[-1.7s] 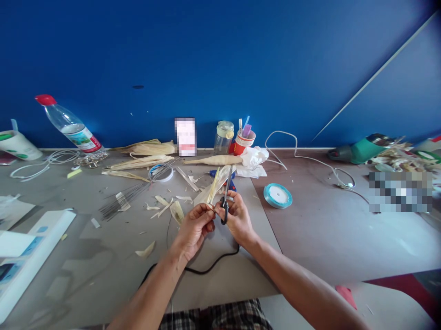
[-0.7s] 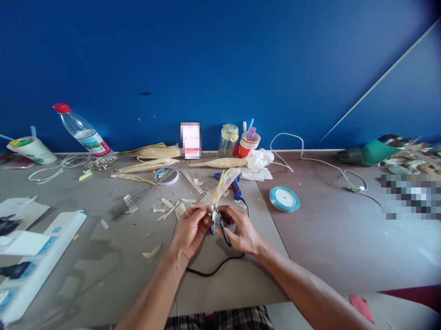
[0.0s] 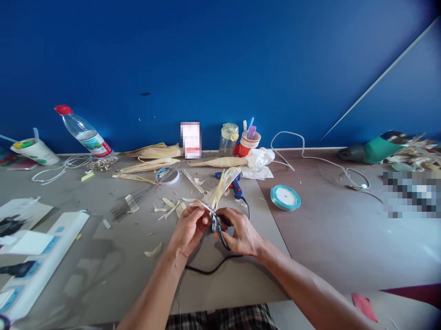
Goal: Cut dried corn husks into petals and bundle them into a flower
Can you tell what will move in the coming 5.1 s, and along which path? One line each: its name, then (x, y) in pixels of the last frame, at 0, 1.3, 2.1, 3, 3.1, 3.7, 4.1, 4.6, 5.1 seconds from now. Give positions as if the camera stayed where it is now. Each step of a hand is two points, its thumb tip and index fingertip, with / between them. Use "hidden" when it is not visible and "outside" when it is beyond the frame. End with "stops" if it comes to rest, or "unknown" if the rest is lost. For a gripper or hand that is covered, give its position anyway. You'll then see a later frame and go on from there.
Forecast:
black-handled scissors: (215, 216) (213, 217) (217, 217) (216, 210) (216, 210) (217, 214) (217, 214) (218, 214) (231, 197)
small corn husk piece on a thin wire stem: (207, 211) (205, 211) (203, 209) (205, 208) (205, 208) (203, 208) (202, 209) (200, 209) (195, 206)
right hand: (218, 233)/(215, 220) (218, 232)/(213, 221) (218, 226)/(215, 219) (221, 225)/(216, 212) (223, 226)/(216, 213) (227, 227)/(220, 216) (227, 227)/(220, 217) (228, 228)/(221, 218) (230, 209)/(229, 199)

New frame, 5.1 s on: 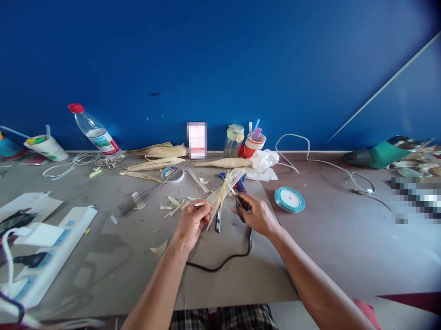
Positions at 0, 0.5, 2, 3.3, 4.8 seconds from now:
black-handled scissors: (236, 197) (230, 199) (232, 202) (225, 203) (226, 215)
small corn husk piece on a thin wire stem: (201, 204) (199, 205) (220, 205) (211, 206) (206, 205)
left hand: (212, 205)/(208, 207) (210, 204)/(206, 204) (219, 210)/(218, 206) (216, 210)/(212, 218) (206, 201)/(203, 206)
right hand: (235, 209)/(234, 198) (235, 211)/(236, 192) (233, 215)/(234, 217) (234, 210)/(231, 200) (223, 225)/(220, 213)

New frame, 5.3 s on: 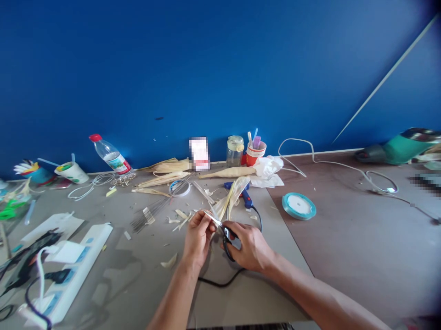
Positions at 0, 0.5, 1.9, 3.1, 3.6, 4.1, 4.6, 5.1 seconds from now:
black-handled scissors: (222, 226) (223, 226) (222, 227) (223, 227) (223, 226) (236, 217) (233, 209) (234, 216)
right hand: (228, 244)/(222, 229) (229, 244)/(223, 229) (230, 244)/(221, 229) (232, 240)/(223, 231) (233, 239)/(222, 230) (232, 222)/(231, 219) (239, 225)/(237, 211) (233, 225)/(231, 213)

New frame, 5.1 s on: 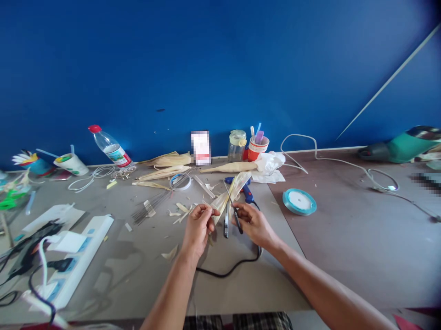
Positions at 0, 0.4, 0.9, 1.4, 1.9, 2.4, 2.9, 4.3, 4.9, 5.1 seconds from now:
black-handled scissors: (234, 210) (240, 200) (238, 204) (244, 199) (248, 198) (238, 209) (232, 211) (239, 206) (227, 217) (226, 218)
small corn husk piece on a thin wire stem: (214, 212) (226, 217) (230, 219) (231, 219) (229, 218) (228, 220) (228, 219) (223, 214) (214, 211) (214, 212)
left hand: (214, 207)/(212, 212) (229, 217)/(222, 216) (235, 224)/(229, 221) (236, 222)/(233, 219) (233, 220)/(232, 228) (228, 225)/(232, 228) (226, 225)/(232, 227) (224, 212)/(221, 217) (215, 210)/(214, 212) (216, 210)/(213, 212)
right hand: (233, 219)/(231, 207) (238, 211)/(235, 201) (234, 218)/(235, 202) (238, 211)/(245, 200) (239, 211)/(243, 196) (241, 221)/(233, 207) (242, 223)/(232, 209) (229, 221)/(233, 205) (234, 233)/(227, 219) (235, 234)/(227, 221)

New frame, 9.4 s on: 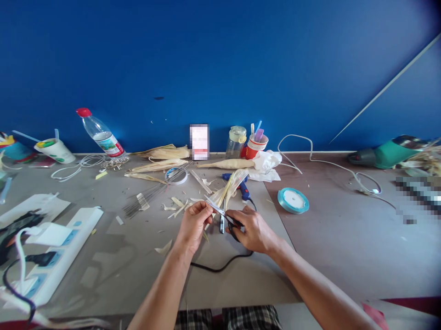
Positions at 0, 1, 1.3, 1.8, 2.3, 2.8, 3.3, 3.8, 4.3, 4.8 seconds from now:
black-handled scissors: (224, 214) (226, 214) (234, 204) (228, 212) (225, 213) stops
right hand: (234, 227)/(224, 220) (233, 224)/(225, 217) (234, 214)/(232, 209) (230, 224)/(227, 217) (230, 226)/(224, 220) (231, 228)/(225, 224) stops

